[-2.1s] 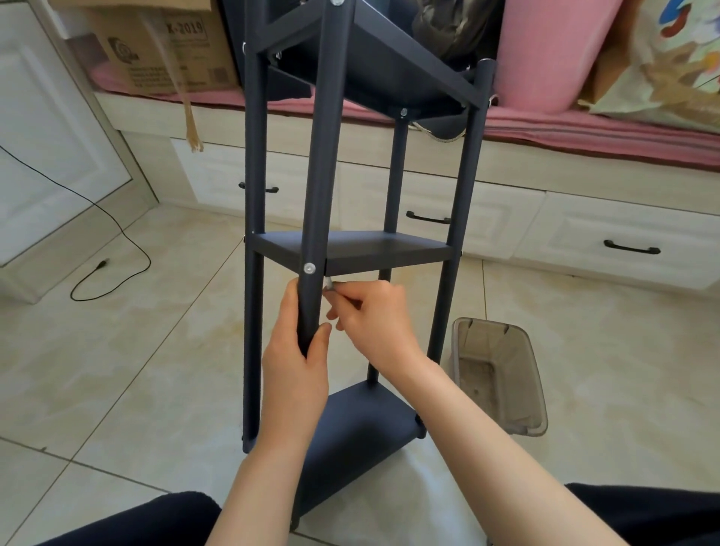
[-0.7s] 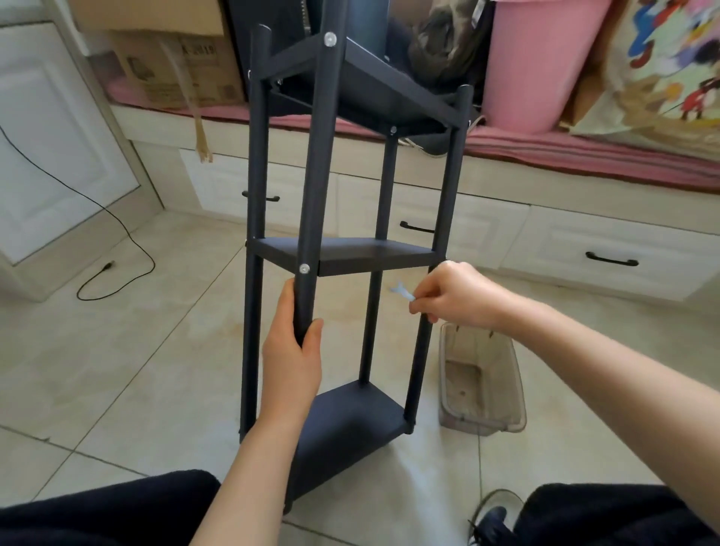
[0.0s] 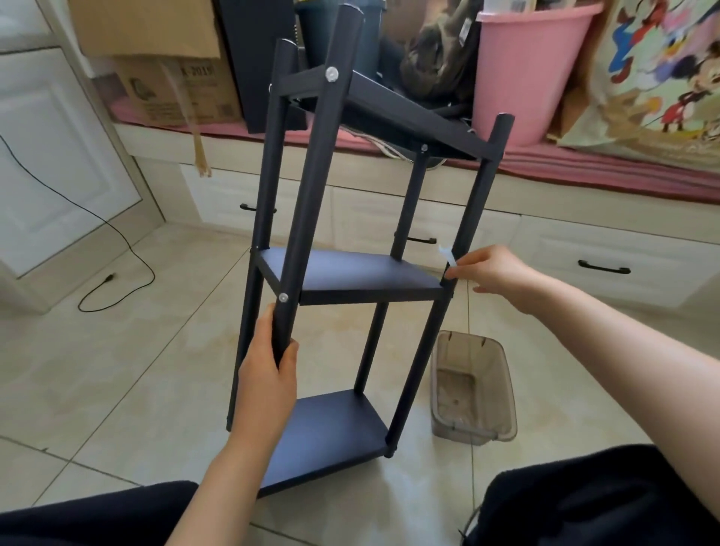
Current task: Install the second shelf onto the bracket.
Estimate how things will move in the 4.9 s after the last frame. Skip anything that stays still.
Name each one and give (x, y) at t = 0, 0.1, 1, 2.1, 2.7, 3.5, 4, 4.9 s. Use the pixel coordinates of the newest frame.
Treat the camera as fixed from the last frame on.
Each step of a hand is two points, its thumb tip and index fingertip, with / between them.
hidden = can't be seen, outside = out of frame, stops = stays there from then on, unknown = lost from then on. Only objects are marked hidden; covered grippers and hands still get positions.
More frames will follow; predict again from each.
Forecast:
black three-tier rack: (351, 277) (355, 278) (342, 289) (341, 297) (345, 287) (321, 290) (302, 286) (340, 285)
small silver wrench: (450, 259) (450, 248) (439, 259) (391, 246) (337, 213) (281, 207) (329, 280) (338, 317)
left hand: (292, 342)/(280, 302) (291, 345)/(278, 305) (249, 342)/(238, 327) (288, 348)/(234, 317) (346, 335)/(353, 343) (305, 337)/(317, 345) (278, 328)/(288, 342) (313, 326)/(321, 333)
right hand: (442, 271)/(450, 270) (440, 261)/(448, 259) (437, 273)/(435, 277) (394, 260)/(385, 263) (342, 229)/(331, 228) (286, 223)/(279, 218) (329, 293)/(326, 302) (341, 325)/(331, 334)

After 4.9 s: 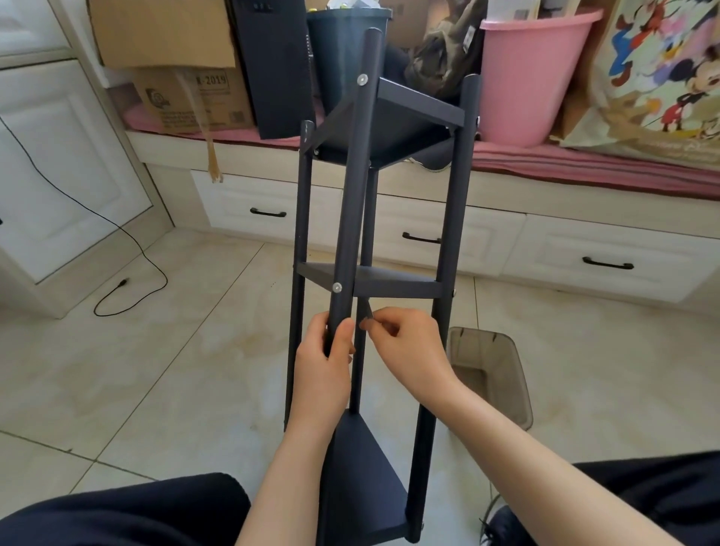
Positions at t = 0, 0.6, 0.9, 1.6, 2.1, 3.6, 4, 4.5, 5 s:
small silver wrench: (366, 310) (360, 303) (353, 301) (348, 301) (356, 310) (347, 305) (352, 305) (367, 312) (366, 307)
right hand: (369, 317)/(360, 327) (360, 307)/(356, 326) (352, 306)/(347, 311) (339, 308)/(333, 313) (360, 322)/(351, 326) (341, 299)/(336, 309) (346, 314)/(344, 324) (371, 320)/(362, 334) (370, 313)/(359, 319)

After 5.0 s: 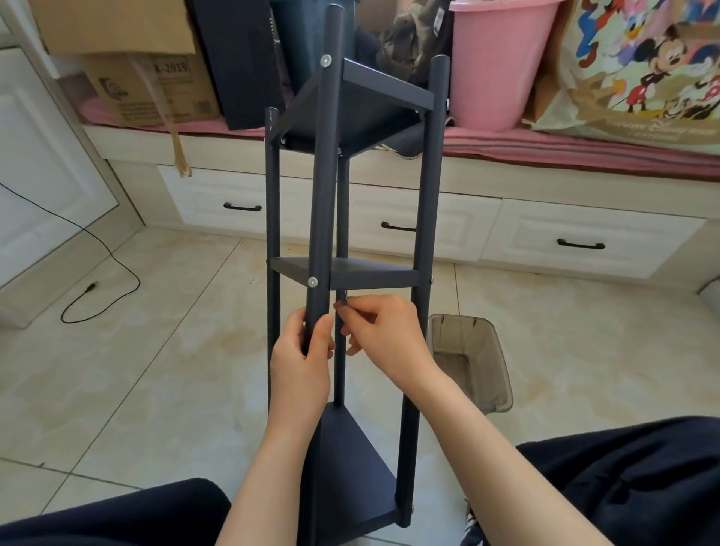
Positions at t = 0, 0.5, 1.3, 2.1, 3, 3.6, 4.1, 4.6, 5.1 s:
black three-tier rack: (345, 271) (346, 272) (335, 268) (339, 276) (356, 276) (344, 282) (362, 287) (352, 289) (338, 286)
small silver wrench: (341, 298) (337, 296) hidden (398, 252) (413, 217) (390, 221) (354, 233) (349, 232) (384, 329)
left hand: (323, 313)/(331, 315) (323, 314)/(331, 315) (309, 308)/(318, 312) (312, 321)/(320, 331) (300, 325)/(308, 343) (281, 324)/(297, 337) (328, 305)/(314, 269) (370, 329)/(349, 281) (354, 328)/(333, 289)
right hand: (344, 304)/(334, 311) (337, 303)/(333, 307) (318, 289)/(311, 299) (402, 263)/(394, 277) (399, 234)/(395, 241) (383, 239)/(376, 242) (355, 247)/(347, 244) (348, 253)/(338, 255) (381, 344)/(384, 356)

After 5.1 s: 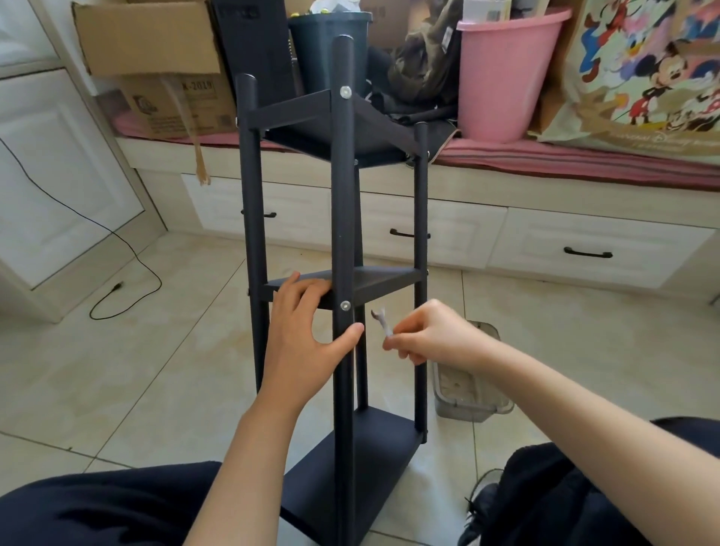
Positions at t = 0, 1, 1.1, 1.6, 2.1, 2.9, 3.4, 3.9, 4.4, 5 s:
small silver wrench: (385, 325) (341, 313) (338, 312) (329, 317) (322, 323) (324, 322) (332, 323) (334, 323) (330, 321) (335, 318)
left hand: (356, 323)/(339, 287) (335, 316)/(327, 281) (334, 318)/(328, 281) (330, 321)/(323, 280) (324, 327)/(319, 284) (325, 328)/(320, 287) (334, 331)/(328, 289) stops
right hand: (382, 339)/(385, 350) (344, 317)/(334, 321) (343, 318)/(333, 321) (328, 320)/(320, 316) (318, 318)/(307, 321) (328, 329)/(321, 342) (332, 331)/(314, 328) (325, 323)/(314, 331) (329, 327)/(320, 322) (345, 324)/(334, 324)

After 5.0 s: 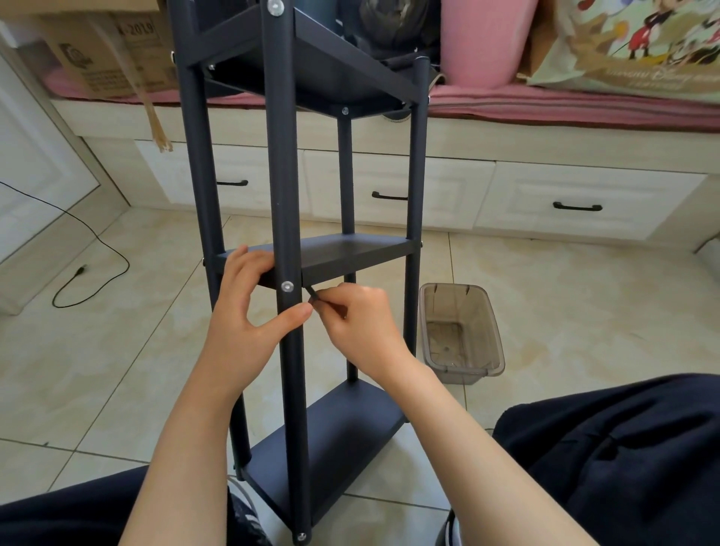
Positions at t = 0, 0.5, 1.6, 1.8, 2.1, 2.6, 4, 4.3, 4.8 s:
black three-tier rack: (317, 254) (318, 255) (309, 252) (312, 253) (326, 253) (335, 253) (333, 266) (330, 276) (322, 270)
small silver wrench: (312, 293) (309, 294) (316, 291) (318, 291) (372, 297) (451, 339) (442, 351) stops
left hand: (307, 305)/(297, 258) (307, 305)/(297, 258) (296, 299)/(285, 252) (300, 299)/(289, 254) (320, 299)/(307, 258) (342, 292)/(319, 266) (337, 274)/(326, 287) (331, 301)/(328, 294) (247, 179)/(244, 177)
right hand: (323, 299)/(311, 298) (314, 298)/(304, 294) (292, 296)/(284, 292) (320, 303)/(312, 302) (373, 311)/(366, 315) (461, 353)/(455, 360) (419, 219)/(430, 208) (414, 214)/(418, 216) (431, 190)/(434, 180)

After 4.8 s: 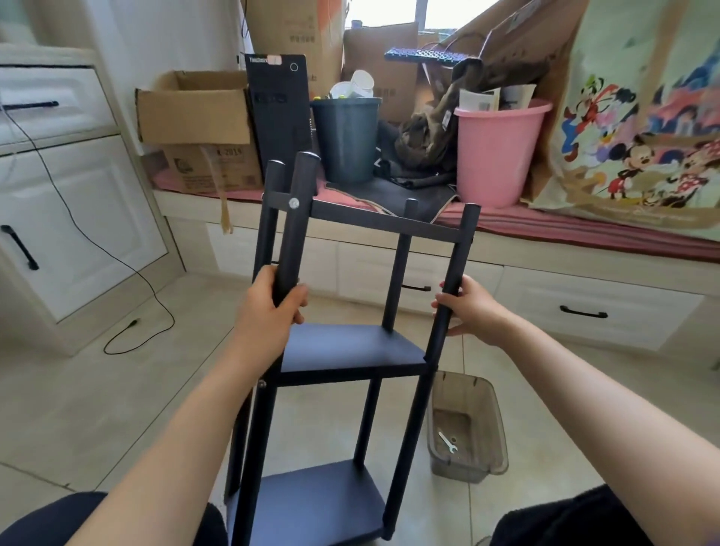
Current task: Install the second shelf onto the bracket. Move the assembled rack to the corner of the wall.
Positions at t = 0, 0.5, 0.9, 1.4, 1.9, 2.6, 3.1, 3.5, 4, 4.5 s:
black three-tier rack: (343, 351) (339, 322) (332, 290) (335, 192) outside outside outside outside outside outside
left hand: (301, 283)/(299, 282) (292, 239)/(290, 245) (291, 220)/(284, 234) (277, 161)/(274, 160) outside outside outside outside outside outside
right hand: (437, 294)/(440, 286) (429, 274)/(434, 268) (404, 248)/(405, 249) (404, 167)/(407, 174) outside outside unknown

